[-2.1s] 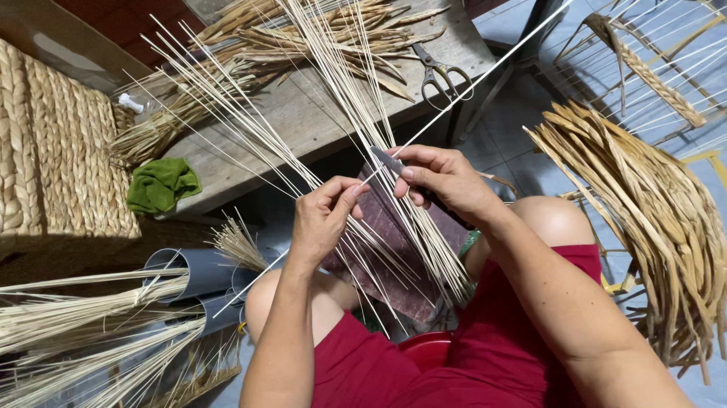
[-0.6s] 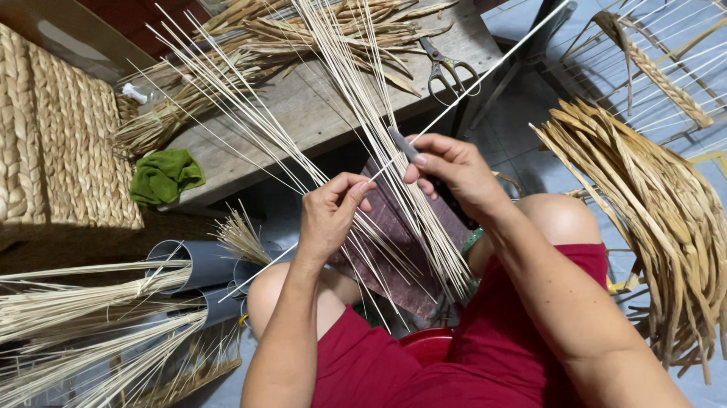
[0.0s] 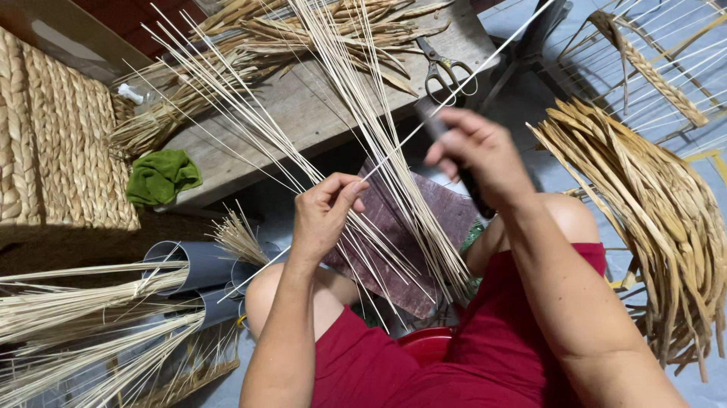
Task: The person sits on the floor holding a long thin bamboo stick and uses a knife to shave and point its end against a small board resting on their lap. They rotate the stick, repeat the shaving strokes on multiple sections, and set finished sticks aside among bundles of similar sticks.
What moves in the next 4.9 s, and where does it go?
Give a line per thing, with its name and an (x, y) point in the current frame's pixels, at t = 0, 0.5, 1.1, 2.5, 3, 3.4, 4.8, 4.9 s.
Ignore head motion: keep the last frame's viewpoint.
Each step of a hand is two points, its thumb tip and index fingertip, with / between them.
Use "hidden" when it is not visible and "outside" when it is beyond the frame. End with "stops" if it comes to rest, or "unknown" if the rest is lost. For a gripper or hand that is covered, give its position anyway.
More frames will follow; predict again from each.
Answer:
black-handled knife: (452, 153) (414, 183) (468, 148) (433, 163) (429, 175) (446, 160) (399, 208) (401, 207)
long thin bamboo stick: (395, 151) (399, 153) (412, 142) (407, 148) (410, 144) (410, 146) (395, 157) (396, 157)
right hand: (445, 137)/(432, 118) (408, 167)/(392, 154) (458, 123)/(447, 109) (428, 149)/(415, 134) (417, 159)/(404, 145) (436, 138)/(424, 126) (385, 194)/(366, 177) (387, 193)/(369, 176)

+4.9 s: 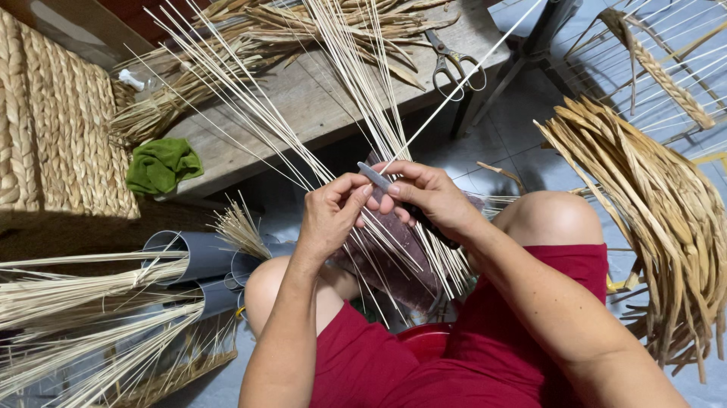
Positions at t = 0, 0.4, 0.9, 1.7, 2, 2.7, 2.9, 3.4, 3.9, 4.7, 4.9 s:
black-handled knife: (404, 202) (412, 194) (433, 173) (427, 186) (400, 207) (451, 161) (434, 171) (419, 182) (441, 167) (430, 178) (452, 161)
long thin bamboo stick: (401, 151) (405, 149) (407, 148) (409, 150) (401, 153) (423, 136) (426, 130) (408, 141) (409, 142) (400, 151) (409, 141)
left hand: (369, 186)/(375, 183) (369, 189)/(376, 181) (364, 190)/(373, 185) (359, 194)/(368, 189) (367, 192)/(374, 188) (343, 207)/(338, 187) (359, 198)/(336, 162) (374, 192)/(369, 163) (354, 190)/(363, 186) (365, 188)/(372, 183) (351, 193)/(358, 186)
right hand: (391, 187)/(373, 170) (400, 179)/(383, 164) (423, 158)/(407, 142) (416, 165)/(401, 147) (388, 189)/(372, 175) (445, 140)/(433, 124) (427, 151)/(414, 136) (410, 165)/(397, 146) (435, 146)/(422, 129) (421, 158)/(407, 140) (445, 140)/(434, 121)

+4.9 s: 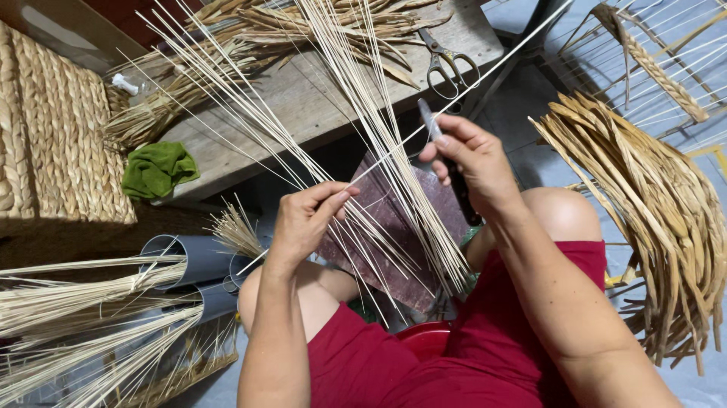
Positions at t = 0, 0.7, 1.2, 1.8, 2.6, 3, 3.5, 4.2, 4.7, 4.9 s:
black-handled knife: (448, 160) (453, 158) (412, 192) (414, 186) (421, 185) (418, 185) (451, 166) (422, 184) (421, 186) (415, 189)
long thin bamboo stick: (404, 141) (405, 142) (400, 145) (398, 147) (385, 140) (389, 144) (380, 137) (391, 139) stops
left hand: (347, 193)/(355, 187) (341, 197)/(349, 189) (354, 189)/(360, 181) (364, 187)/(370, 180) (351, 183)/(357, 177) (353, 184)/(359, 177) (344, 181)/(351, 176) (351, 184)/(358, 178) stops
right hand: (440, 138)/(429, 120) (449, 135)/(437, 115) (405, 176)/(388, 154) (406, 170)/(390, 148) (410, 166)/(397, 140) (409, 166)/(396, 140) (447, 138)/(437, 109) (414, 161)/(401, 135) (413, 167)/(400, 131) (407, 170)/(391, 146)

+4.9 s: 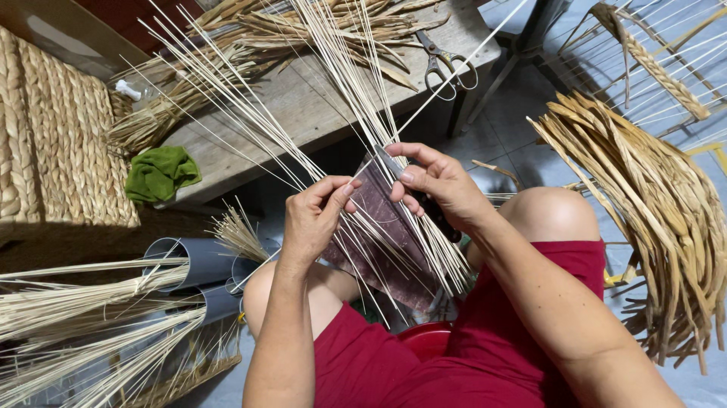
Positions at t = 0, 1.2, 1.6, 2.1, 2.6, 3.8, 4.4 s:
black-handled knife: (415, 190) (416, 188) (429, 178) (415, 196) (439, 169) (477, 149) (598, 113)
long thin bamboo stick: (389, 143) (389, 143) (380, 138) (386, 142) (385, 140) (428, 134) (461, 134)
left hand: (350, 187)/(358, 181) (352, 187)/(360, 182) (346, 184)/(355, 181) (352, 186)/(360, 183) (349, 186)/(358, 183) (327, 201)/(334, 199) (315, 206)/(322, 205)
right hand: (406, 171)/(390, 147) (410, 166)/(397, 136) (425, 156)/(412, 124) (406, 173)/(390, 142) (436, 145)/(427, 111) (473, 123)/(465, 104) (618, 74)/(618, 54)

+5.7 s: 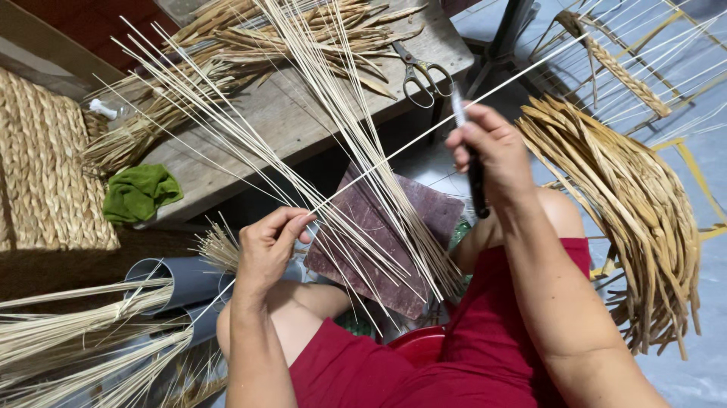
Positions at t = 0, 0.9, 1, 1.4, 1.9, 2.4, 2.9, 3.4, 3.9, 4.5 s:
black-handled knife: (469, 150) (410, 198) (405, 200) (471, 148) (386, 211) (389, 199) (479, 119) (383, 187) (486, 127) (422, 191)
long thin bamboo stick: (420, 138) (395, 158) (386, 162) (356, 158) (312, 153) (305, 157) (320, 142) (363, 144) (390, 137) (391, 146)
left hand: (305, 217)/(311, 213) (326, 209)/(333, 206) (327, 209)/(334, 207) (287, 193)/(295, 191) (299, 181)/(306, 178) (294, 183)/(302, 179) (300, 185)/(307, 182) (321, 203)/(325, 200) (287, 221)/(296, 218) (337, 198)/(344, 195)
right hand: (466, 124)/(458, 107) (400, 181)/(385, 159) (393, 185)/(378, 165) (462, 121)/(451, 109) (364, 212)/(355, 189) (363, 208)/(359, 198) (458, 115)/(461, 96) (358, 172)/(338, 160) (476, 95)/(467, 74) (404, 171)/(387, 146)

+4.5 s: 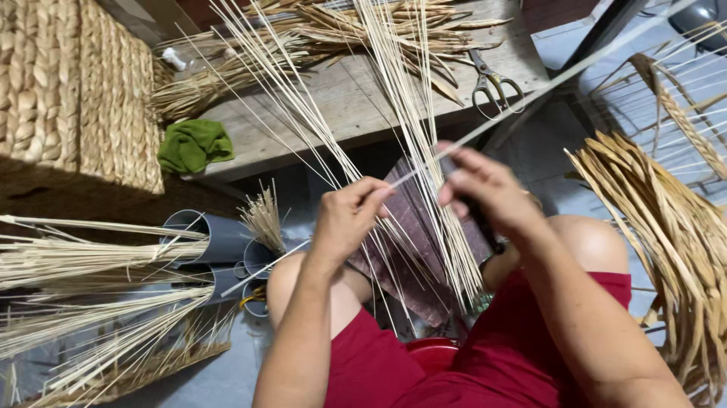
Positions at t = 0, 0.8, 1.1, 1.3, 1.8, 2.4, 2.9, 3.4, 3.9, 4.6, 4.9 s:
black-handled knife: (468, 202) (447, 204) (509, 168) (559, 159) (609, 166) (467, 191) (560, 158) (468, 193) (497, 178) stops
long thin bamboo stick: (449, 151) (440, 160) (461, 145) (467, 148) (395, 139) (436, 162) (445, 146) (454, 154) (451, 157) (460, 160) (460, 163)
left hand: (386, 191)/(391, 189) (380, 198)/(384, 197) (354, 200)/(362, 197) (335, 204)/(343, 203) (336, 192)/(343, 191) (368, 201)/(376, 197) (347, 198)/(356, 195) (380, 197)/(383, 191) (382, 200)/(387, 199) (383, 198)/(389, 192) (389, 197)/(393, 203)
right hand: (456, 178)/(442, 151) (436, 184)/(420, 170) (508, 141)/(496, 121) (563, 127)/(556, 105) (625, 121)/(634, 93) (460, 170)/(447, 151) (566, 126)/(562, 100) (460, 170)/(446, 152) (489, 153)/(477, 132) (502, 154)/(490, 133) (498, 160)/(486, 136)

